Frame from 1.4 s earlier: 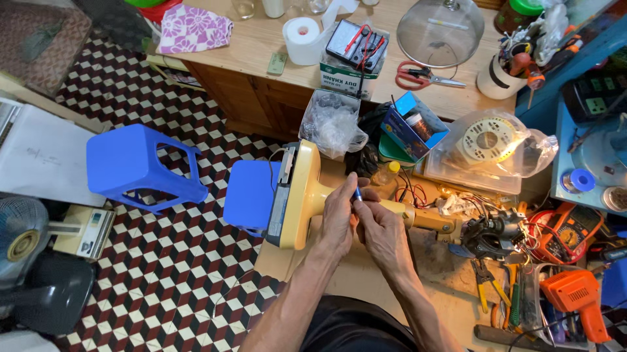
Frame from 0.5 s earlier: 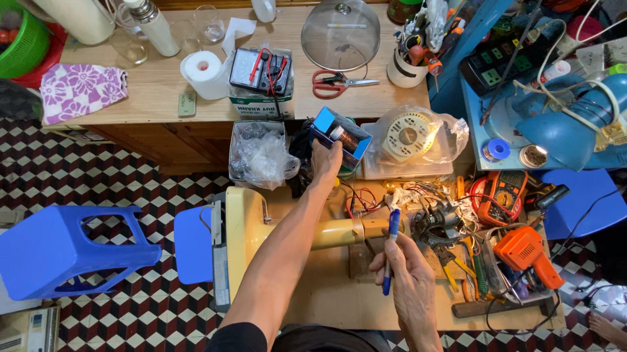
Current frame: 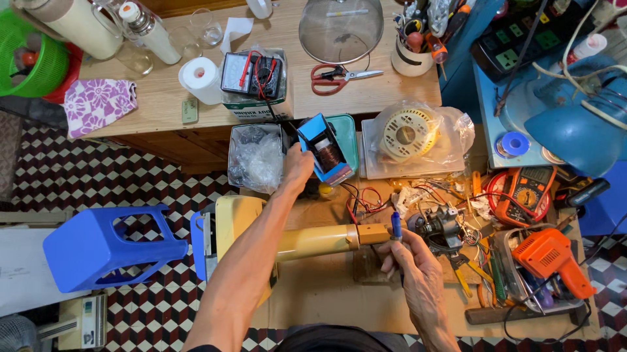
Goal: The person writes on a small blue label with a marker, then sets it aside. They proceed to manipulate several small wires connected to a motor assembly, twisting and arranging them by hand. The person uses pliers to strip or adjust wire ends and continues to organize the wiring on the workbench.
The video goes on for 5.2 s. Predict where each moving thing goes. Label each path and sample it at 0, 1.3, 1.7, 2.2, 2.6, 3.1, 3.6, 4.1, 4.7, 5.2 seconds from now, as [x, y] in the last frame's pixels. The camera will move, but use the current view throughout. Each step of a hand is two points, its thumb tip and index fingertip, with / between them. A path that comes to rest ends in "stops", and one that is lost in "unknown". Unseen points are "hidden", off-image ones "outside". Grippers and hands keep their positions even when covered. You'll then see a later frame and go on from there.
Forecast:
blue and grey marker pen: [398, 240] [332, 211] [327, 201] [343, 212] [335, 226] [339, 158] [328, 108] [326, 128] [329, 126] [340, 146]
blue marker cap: [396, 225] [318, 190] [278, 161] [308, 203] [296, 207] hidden hidden hidden hidden [292, 147]
left hand: [310, 143]/[311, 143] [306, 176]/[323, 176] [263, 141]/[277, 143] [322, 192]/[332, 193] [311, 192]/[320, 198] [300, 152]/[312, 161] [293, 113]/[293, 113] [312, 153]/[310, 147] [302, 128]/[311, 133] [310, 135]/[311, 141]
right hand: [398, 244]/[390, 234] [329, 191]/[329, 216] [333, 202]/[330, 223] [342, 198]/[335, 211] [329, 201]/[316, 215] [324, 158]/[320, 147] [316, 107]/[314, 96] [317, 128]/[323, 119] [322, 123]/[324, 117] [328, 131]/[331, 127]

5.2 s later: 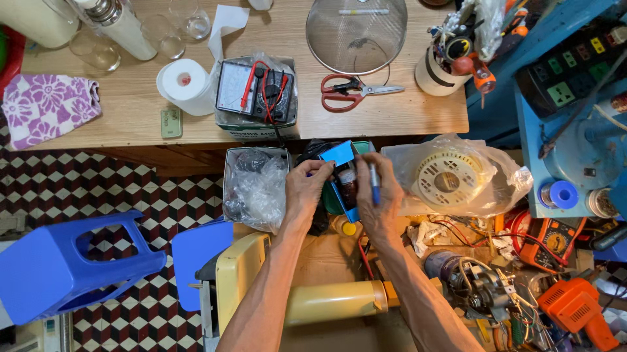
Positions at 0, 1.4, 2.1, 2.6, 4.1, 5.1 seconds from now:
blue and grey marker pen: [374, 182] [357, 156] [356, 156] [359, 155] [363, 153] [366, 151]
blue marker cap: [310, 174] [320, 181] stops
right hand: [360, 163]/[363, 156] [338, 155]/[340, 149] [339, 154]/[341, 150] [342, 154]/[344, 150] [346, 150]/[349, 145] [349, 150]/[352, 145]

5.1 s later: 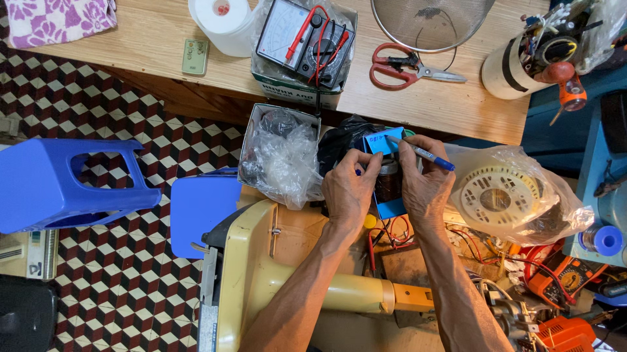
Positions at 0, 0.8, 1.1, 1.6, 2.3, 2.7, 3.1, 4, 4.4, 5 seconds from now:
blue and grey marker pen: [422, 153] [423, 151] [425, 153] [433, 153] [432, 152] [430, 153] [434, 153] [437, 152] stops
right hand: [403, 146]/[407, 141] [404, 144]/[410, 139] [406, 145]/[411, 142] [415, 143]/[419, 139] [415, 145]/[418, 142] [412, 145]/[417, 141] [414, 145]/[419, 141] [417, 143]/[422, 139] stops

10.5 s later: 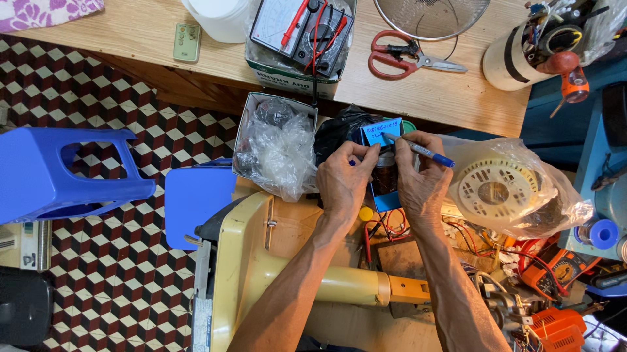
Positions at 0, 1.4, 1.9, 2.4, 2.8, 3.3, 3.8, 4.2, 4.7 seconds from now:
blue and grey marker pen: [420, 150] [447, 342] [462, 345] outside outside [403, 347] [436, 236] [448, 214] hidden
blue marker cap: [352, 162] [390, 289] [410, 291] [423, 313] [399, 332] [376, 321] [422, 225] [425, 207] hidden
small blue cardboard box with copper wire spool: [385, 166] [375, 158] stops
left hand: [378, 148]/[370, 158] [381, 276]/[384, 262] [403, 278]/[402, 267] [404, 288]/[416, 281] [378, 306]/[398, 299] [358, 303]/[372, 276] outside/[304, 311] [311, 346]/[307, 300] [295, 346]/[296, 306]
right hand: [400, 143]/[406, 140] [425, 328]/[428, 316] [440, 329]/[449, 319] [433, 338]/[451, 334] outside outside [448, 244]/[448, 231] [459, 217]/[458, 204] [412, 151]/[420, 122]

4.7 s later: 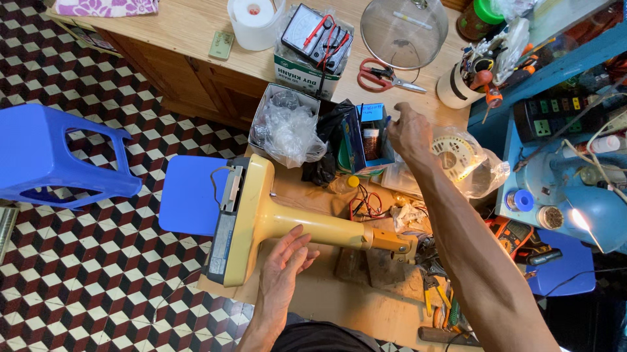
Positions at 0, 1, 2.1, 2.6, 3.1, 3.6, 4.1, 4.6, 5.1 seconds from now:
left hand: [301, 247]/[300, 229] [392, 330]/[395, 311] outside outside outside outside outside outside outside
right hand: [389, 116]/[394, 100] outside/[406, 346] outside outside outside outside outside outside outside

